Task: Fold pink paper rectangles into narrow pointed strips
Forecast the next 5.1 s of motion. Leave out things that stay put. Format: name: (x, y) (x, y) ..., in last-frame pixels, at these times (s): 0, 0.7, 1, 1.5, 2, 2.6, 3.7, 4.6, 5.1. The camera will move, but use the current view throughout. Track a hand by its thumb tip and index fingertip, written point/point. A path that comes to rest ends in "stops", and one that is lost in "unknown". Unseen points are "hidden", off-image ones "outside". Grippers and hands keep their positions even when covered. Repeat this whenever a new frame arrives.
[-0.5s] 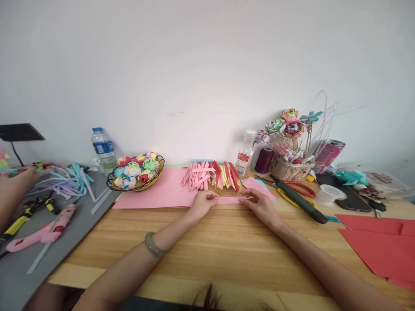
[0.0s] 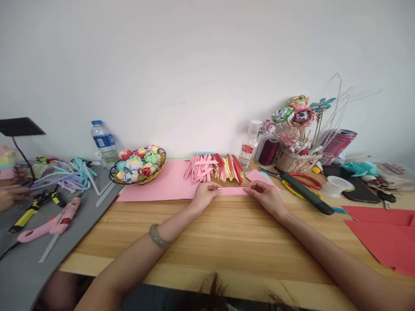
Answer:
left hand: (222, 187)/(222, 184) (223, 189)/(222, 185) (225, 195)/(225, 197) (229, 201)/(227, 200) (227, 198)/(226, 200) (225, 200)/(228, 201) (224, 195)/(229, 195) (227, 193)/(225, 189) (228, 192)/(224, 190)
right hand: (245, 188)/(242, 184) (246, 190)/(244, 187) (251, 196)/(249, 194) (251, 201)/(241, 201) (249, 197)/(238, 197) (249, 198)/(238, 195) (245, 198)/(239, 192) (247, 194)/(249, 196) (249, 193)/(251, 195)

